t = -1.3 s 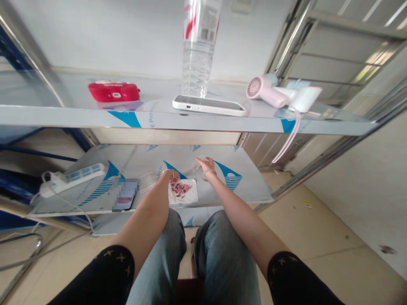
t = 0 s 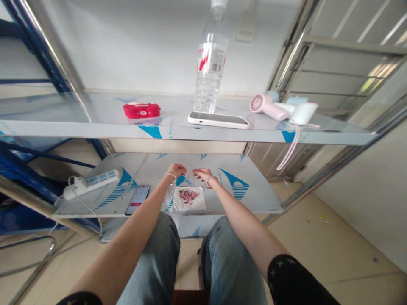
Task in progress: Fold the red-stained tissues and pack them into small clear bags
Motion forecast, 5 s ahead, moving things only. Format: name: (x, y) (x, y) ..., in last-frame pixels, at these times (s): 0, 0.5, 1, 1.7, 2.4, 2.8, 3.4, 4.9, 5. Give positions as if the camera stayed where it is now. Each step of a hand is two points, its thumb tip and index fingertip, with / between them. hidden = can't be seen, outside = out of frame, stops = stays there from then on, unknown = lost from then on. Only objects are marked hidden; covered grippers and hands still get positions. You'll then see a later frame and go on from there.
clear plastic bag: (189, 175) (188, 175) (187, 173) (189, 184) (189, 180) (189, 174) (194, 164) (196, 171) (196, 171)
left hand: (186, 171)/(186, 172) (186, 170)/(187, 171) (182, 167)/(183, 168) (191, 176)/(190, 176) (187, 171)/(187, 171) (185, 165)/(184, 164) (196, 171)/(193, 174) (191, 178)/(189, 178) (190, 178)/(189, 178)
right hand: (192, 171)/(194, 172) (191, 165)/(190, 170) (189, 180)/(189, 180) (191, 187)/(191, 186) (192, 188)/(191, 187) (194, 182)/(194, 182) (196, 173)/(198, 173) (199, 181)/(198, 181) (199, 181)/(198, 181)

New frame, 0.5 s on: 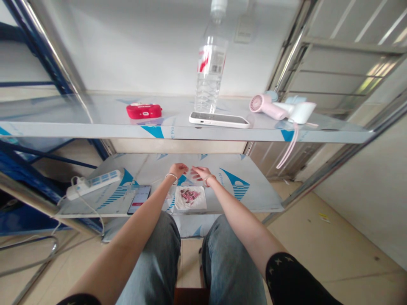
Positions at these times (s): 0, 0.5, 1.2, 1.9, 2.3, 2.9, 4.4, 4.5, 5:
clear plastic bag: (189, 175) (188, 173) (190, 183) (190, 180) (190, 174) (195, 164) (197, 170) stops
left hand: (187, 170)/(188, 171) (183, 167)/(184, 168) (193, 175)/(191, 176) (188, 170)/(188, 171) (186, 165)/(185, 164) (197, 170)/(194, 173) (192, 177)/(190, 178) stops
right hand: (192, 165)/(191, 170) (191, 180)/(190, 180) (192, 186)/(192, 185) (194, 187)/(192, 187) (195, 181)/(195, 181) (197, 172)/(199, 173) (200, 181)/(199, 181) stops

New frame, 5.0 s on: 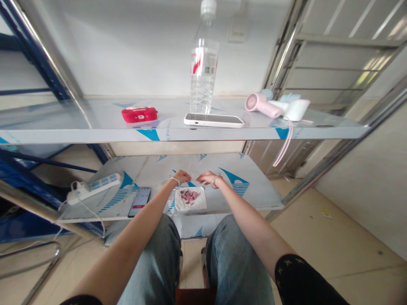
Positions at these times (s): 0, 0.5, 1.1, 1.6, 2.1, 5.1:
clear plastic bag: (194, 172) (194, 168) (192, 172) (192, 173) (191, 174) (170, 189)
left hand: (190, 180)/(191, 181) (193, 177)/(191, 178) (191, 171)/(189, 172) (190, 171)/(190, 173) (190, 175)/(190, 176) (166, 184)/(168, 184)
right hand: (198, 180)/(196, 181) (195, 176)/(197, 176) (195, 171)/(195, 172) (194, 173)/(193, 173) (190, 174)/(190, 175) (169, 191)/(169, 188)

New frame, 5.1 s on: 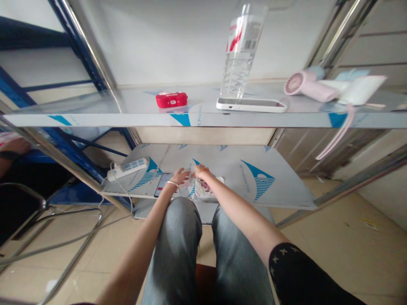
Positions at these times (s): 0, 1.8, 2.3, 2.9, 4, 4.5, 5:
small clear bag: hidden hidden hidden hidden hidden (188, 182) (201, 197)
left hand: (189, 171)/(190, 171) (193, 208)/(195, 215) unknown
right hand: (190, 177)/(191, 175) (233, 230)/(239, 234) unknown

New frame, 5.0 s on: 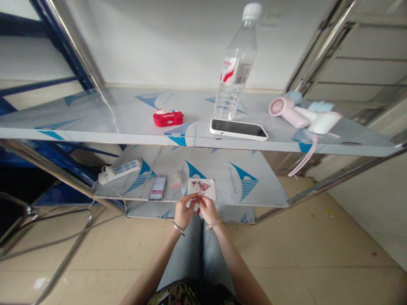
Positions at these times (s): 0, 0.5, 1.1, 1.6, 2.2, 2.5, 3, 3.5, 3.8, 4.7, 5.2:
small clear bag: (194, 203) (192, 204) (195, 207) (204, 212) (196, 214) (193, 211) (188, 197) (190, 194) (193, 192) stops
left hand: (194, 201)/(198, 193) (193, 200)/(189, 203) (194, 198)/(193, 204) (201, 205)/(202, 210) (198, 221)/(203, 203) (198, 219)/(197, 203) (192, 198)/(190, 191) (197, 199)/(192, 189) (201, 195)/(197, 186) (194, 194)/(189, 184) (200, 193)/(195, 184)
right hand: (197, 198)/(194, 202) (190, 196)/(192, 202) (196, 197)/(197, 203) (206, 206)/(204, 205) (198, 217)/(196, 207) (198, 210)/(196, 207) (204, 195)/(202, 196) (206, 184)/(206, 185) (199, 186)/(200, 186) (204, 186)/(205, 188) (199, 183)/(199, 183)

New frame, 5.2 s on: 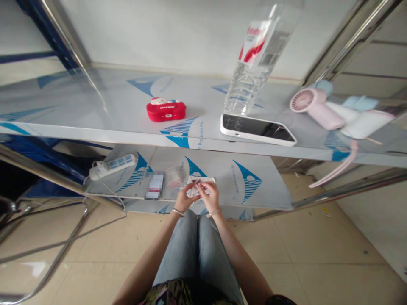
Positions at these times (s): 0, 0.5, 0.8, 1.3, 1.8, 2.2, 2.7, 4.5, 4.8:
left hand: (200, 196)/(196, 185) (198, 194)/(193, 184) (197, 194)/(193, 184) (200, 193)/(197, 183) (197, 191)/(196, 182) (198, 192)/(196, 183) (199, 193)/(197, 182) (194, 192)/(190, 185) (192, 192)/(189, 184)
right hand: (200, 185)/(200, 185) (210, 187)/(210, 187) (210, 182)/(210, 184) (206, 181)/(204, 181) (210, 186)/(209, 185) (213, 182)/(212, 184) (201, 185)/(200, 185) unknown

